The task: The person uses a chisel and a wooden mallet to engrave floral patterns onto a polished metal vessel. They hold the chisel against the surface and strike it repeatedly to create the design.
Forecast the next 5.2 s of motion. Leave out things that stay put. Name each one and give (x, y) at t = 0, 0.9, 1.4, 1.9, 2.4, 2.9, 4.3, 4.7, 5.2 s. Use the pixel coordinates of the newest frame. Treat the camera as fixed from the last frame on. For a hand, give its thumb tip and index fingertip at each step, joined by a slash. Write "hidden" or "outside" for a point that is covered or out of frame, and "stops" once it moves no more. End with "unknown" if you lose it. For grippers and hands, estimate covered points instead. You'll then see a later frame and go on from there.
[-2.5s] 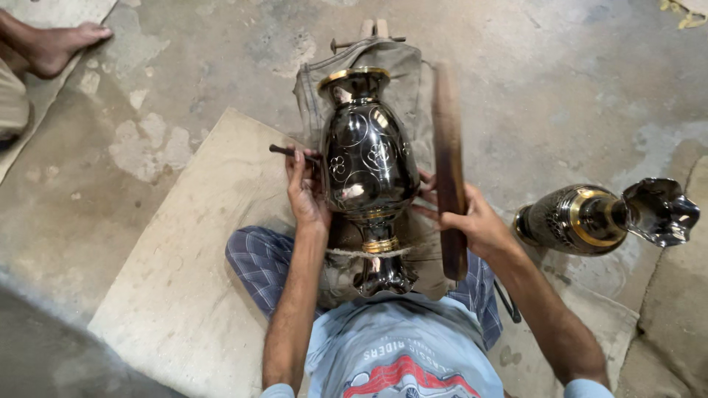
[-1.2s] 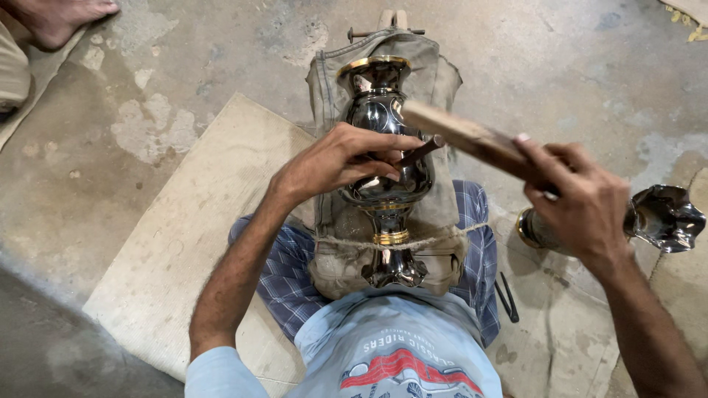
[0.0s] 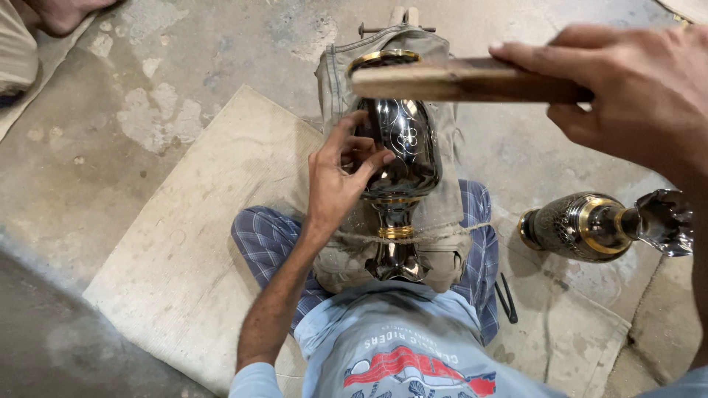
dark metal chisel: (372, 127) (412, 138) (437, 140) (448, 177) (434, 190) (440, 184) (401, 127) (401, 131) (377, 125)
wooden mallet stick: (470, 82) (497, 111) (509, 155) (521, 165) (494, 209) (500, 197) (517, 66) (483, 88) (467, 78)
left hand: (391, 156)/(368, 114) (396, 162)/(408, 128) (412, 167)/(438, 130) (417, 184)/(456, 166) (397, 176)/(445, 177) (407, 179)/(448, 175) (399, 164)/(397, 121) (398, 163)/(396, 124) (394, 155)/(370, 108)
right hand: (550, 100)/(519, 62) (556, 145)/(551, 94) (536, 216)/(550, 161) (530, 218)/(560, 185) (516, 230)/(534, 216) (521, 219)/(535, 205) (534, 111)/(514, 38) (540, 124)/(512, 54) (518, 130)/(512, 67)

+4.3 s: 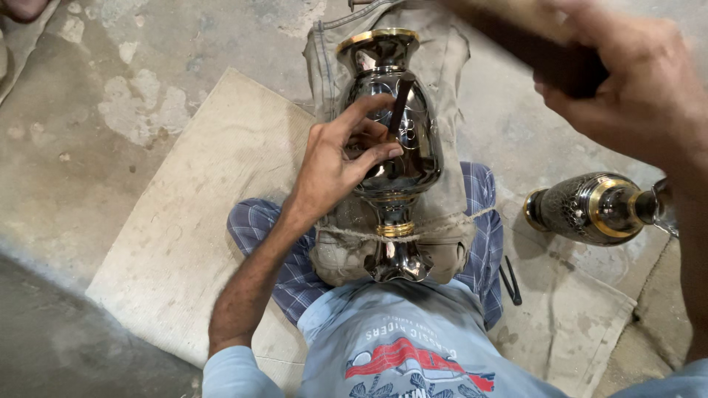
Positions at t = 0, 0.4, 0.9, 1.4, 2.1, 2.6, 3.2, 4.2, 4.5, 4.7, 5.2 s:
dark metal chisel: (398, 111) (398, 115) (373, 108) (371, 107) (395, 108) (411, 110) (439, 124) (447, 172) (447, 169) (430, 140) (430, 136)
wooden mallet stick: (525, 39) (488, 66) (470, 54) (448, 47) (477, 31) (552, 44) (507, 101) (531, 177) (637, 192) (528, 140) (492, 148)
left hand: (397, 150)/(394, 105) (396, 150)/(393, 108) (391, 141)/(364, 91) (392, 142)/(366, 97) (399, 148)/(389, 99) (399, 146)/(406, 104) (413, 153)/(435, 114) (407, 174)/(448, 155) (407, 174)/(449, 152) (400, 162)/(433, 131) (401, 162)/(430, 126)
right hand: (544, 89)/(524, 6) (550, 104)/(521, 26) (525, 109)/(520, 39) (549, 69)/(530, 10) (550, 84)/(544, 28) (557, 108)/(562, 46) (558, 149)/(568, 108) (546, 184)/(561, 167) (545, 176)/(557, 164) (554, 176)/(569, 152) (534, 192)/(535, 146)

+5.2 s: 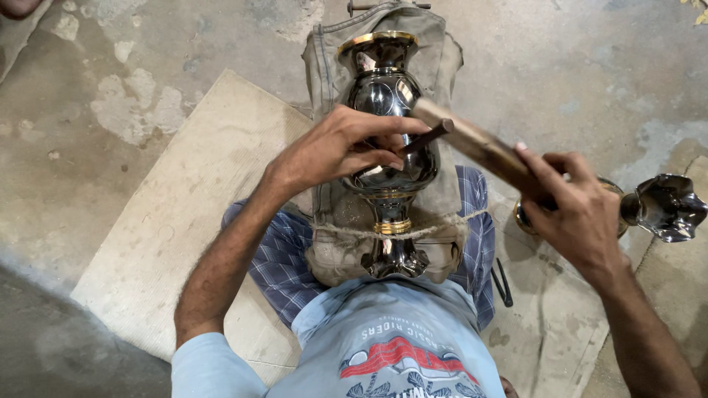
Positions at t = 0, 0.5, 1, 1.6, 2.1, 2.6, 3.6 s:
dark metal chisel: (426, 138) (433, 163) (434, 174) (422, 140) (380, 117) (360, 122) (341, 139)
wooden mallet stick: (485, 153) (588, 166) (625, 196) (506, 120) (493, 44) (503, 1) (304, 50)
left hand: (397, 163)/(426, 128) (402, 174)/(432, 147) (387, 174)/(429, 155) (395, 166)/(419, 131) (386, 150)/(374, 108) (375, 151)/(352, 114) (371, 157)/(341, 133)
right hand: (525, 195)/(525, 150) (564, 177)/(585, 148) (564, 176)/(573, 161) (573, 135)/(576, 101) (554, 74)/(548, 23) (519, 43)/outside (440, 54)/(369, 13)

